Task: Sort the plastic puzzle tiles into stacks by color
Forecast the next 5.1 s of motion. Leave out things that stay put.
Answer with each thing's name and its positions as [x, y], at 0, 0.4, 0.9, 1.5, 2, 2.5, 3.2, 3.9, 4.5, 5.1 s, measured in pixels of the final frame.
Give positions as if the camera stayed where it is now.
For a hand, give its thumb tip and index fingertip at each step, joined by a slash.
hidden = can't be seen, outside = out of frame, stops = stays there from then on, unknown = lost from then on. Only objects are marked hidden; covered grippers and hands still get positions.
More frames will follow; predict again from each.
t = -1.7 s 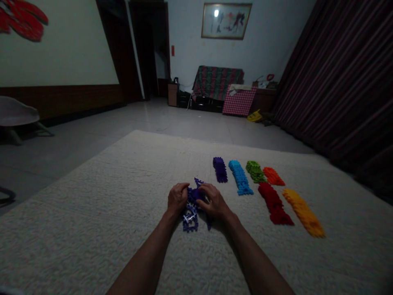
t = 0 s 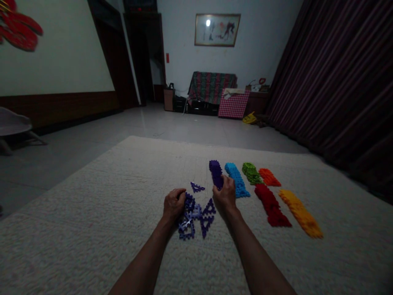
purple square frame tile: hidden hidden hidden [193, 204] [195, 204] [210, 192] [218, 195] [217, 194] [220, 185] [220, 186]
left hand: [183, 193]/[187, 191] [183, 193]/[187, 191] [183, 193]/[186, 191] [182, 209]/[187, 200] [182, 199]/[187, 192] [186, 201]/[191, 196] [185, 192]/[189, 188] [183, 190]/[188, 186] [184, 190]/[187, 186] [181, 188]/[185, 183]
right hand: [216, 186]/[220, 176] [216, 184]/[220, 175] [220, 187]/[221, 180] [207, 219]/[206, 208] [201, 209]/[204, 198] [208, 199]/[209, 188] [213, 196]/[221, 190] [215, 195]/[219, 185] [216, 187]/[222, 177] [217, 186]/[218, 179]

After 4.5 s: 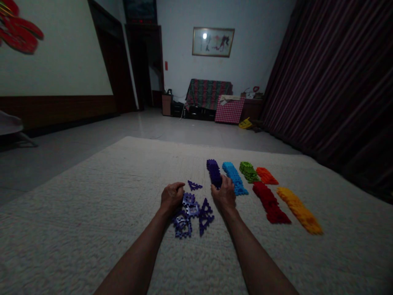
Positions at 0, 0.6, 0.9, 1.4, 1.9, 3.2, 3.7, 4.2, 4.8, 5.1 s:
purple square lattice tile: hidden [188, 200] [188, 200] [187, 199] [196, 184] [193, 187] [195, 191] [218, 183] [219, 187] [219, 187]
small purple triangle tile: [194, 186] [194, 186] [194, 186] [194, 186] hidden hidden [184, 191] stops
left hand: [180, 189]/[184, 185] [177, 186]/[182, 181] [172, 184]/[176, 177] [174, 186]/[178, 178] [174, 186]/[178, 179] [180, 188]/[185, 183] stops
right hand: [214, 185]/[220, 175] [214, 183]/[216, 176] [194, 198]/[191, 190] [189, 204]/[186, 192] [195, 188]/[194, 178] [194, 192]/[192, 180] [195, 194]/[194, 184] [213, 185]/[219, 174] [215, 188]/[220, 179] [215, 188]/[221, 180]

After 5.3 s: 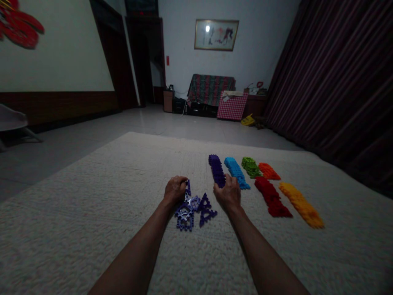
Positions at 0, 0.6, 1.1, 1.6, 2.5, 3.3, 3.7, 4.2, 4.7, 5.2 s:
purple square lattice tile: [195, 203] [195, 203] [195, 203] [195, 203] [195, 203] [195, 203] [195, 203] [195, 203] [195, 201] [212, 189]
left hand: [183, 182]/[187, 180] [183, 183]/[188, 180] [175, 181]/[181, 173] [179, 196]/[185, 187] [178, 197]/[183, 191] [179, 196]/[183, 191] [180, 193]/[182, 190] [182, 190]/[186, 187] stops
right hand: [217, 183]/[224, 175] [217, 183]/[223, 174] [213, 191]/[212, 184] [201, 214]/[203, 196] [207, 215]/[200, 201] [204, 215]/[201, 201] [203, 216]/[202, 205] [205, 213]/[202, 199] [195, 209]/[191, 197] [209, 194]/[211, 180]

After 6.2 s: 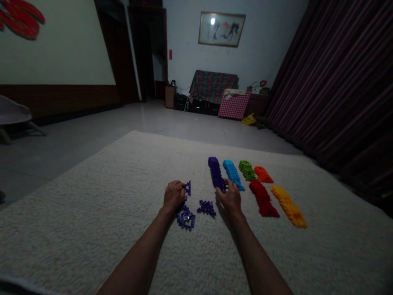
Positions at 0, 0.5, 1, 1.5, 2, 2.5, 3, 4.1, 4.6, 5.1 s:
purple square frame tile: hidden hidden hidden [182, 199] [182, 199] [182, 199] [192, 196] [222, 191] [220, 190] hidden
purple triangle tile: [207, 206] [207, 206] [207, 206] [207, 206] [207, 205] [201, 197] [203, 198] [200, 197] stops
long purple triangle tile: [204, 210] [204, 210] [204, 210] [204, 210] [203, 208] [197, 199] hidden [197, 202] stops
left hand: [182, 189]/[186, 187] [182, 189]/[186, 188] [182, 189]/[186, 187] [177, 186]/[181, 180] [175, 186]/[179, 179] [178, 196]/[180, 193] [190, 189]/[189, 189] [182, 186]/[183, 182] [181, 185]/[181, 182] [182, 191]/[187, 183]
right hand: [218, 188]/[222, 181] [217, 187]/[222, 180] [217, 187]/[222, 181] [217, 188]/[216, 183] [209, 210]/[203, 200] [201, 202]/[199, 192] [200, 200]/[198, 193] [217, 191]/[223, 184] [217, 191]/[222, 183] [210, 197]/[209, 186]

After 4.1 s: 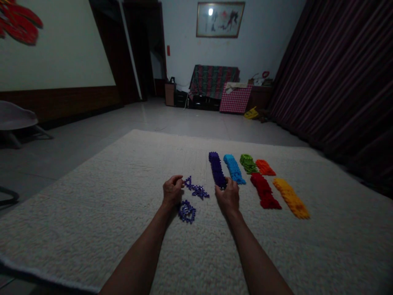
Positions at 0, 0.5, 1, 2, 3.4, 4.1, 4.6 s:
purple square frame tile: [187, 211] [187, 211] [187, 211] [187, 211] [188, 211] [208, 199] [206, 200]
purple square frame tile: [187, 214] [187, 214] [187, 214] [187, 214] [188, 215] [208, 201] [204, 199]
small purple triangle tile: [188, 183] [188, 183] [188, 183] [188, 185] [187, 188] [186, 190] [195, 189]
left hand: [182, 180]/[183, 177] [181, 180]/[182, 177] [182, 185]/[187, 178] [183, 188]/[189, 186] [181, 192]/[188, 188] [181, 192]/[188, 190] [195, 190]/[197, 185]
right hand: [218, 185]/[223, 178] [217, 185]/[222, 177] [210, 190]/[209, 180] [201, 192]/[196, 191] [186, 222]/[183, 206] [202, 202]/[203, 197] [204, 203]/[202, 195]

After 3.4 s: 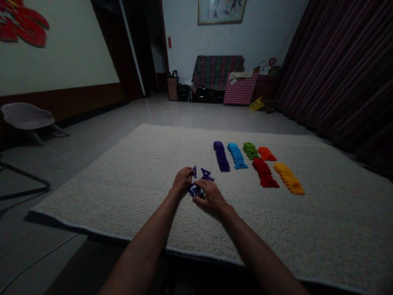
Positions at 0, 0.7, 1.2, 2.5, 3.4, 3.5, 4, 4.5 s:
purple square frame tile: [197, 190] [214, 180] [212, 181] [224, 177] [227, 171] [226, 171] hidden hidden
purple square frame tile: [197, 193] [214, 182] [210, 181] [208, 179] [206, 179] [206, 179] [206, 178] [215, 179]
left hand: [190, 175]/[196, 172] [190, 176]/[195, 174] [202, 174]/[203, 170] [208, 182]/[209, 177] [188, 165]/[189, 160] [188, 166]/[189, 160] [198, 172]/[202, 170] [199, 174]/[203, 171]
right hand: [195, 198]/[193, 184] [209, 182]/[210, 178] [210, 183]/[209, 177] [223, 180]/[226, 171] [223, 171]/[229, 165] [223, 170]/[229, 164] [209, 182]/[204, 177] [217, 174]/[212, 173]

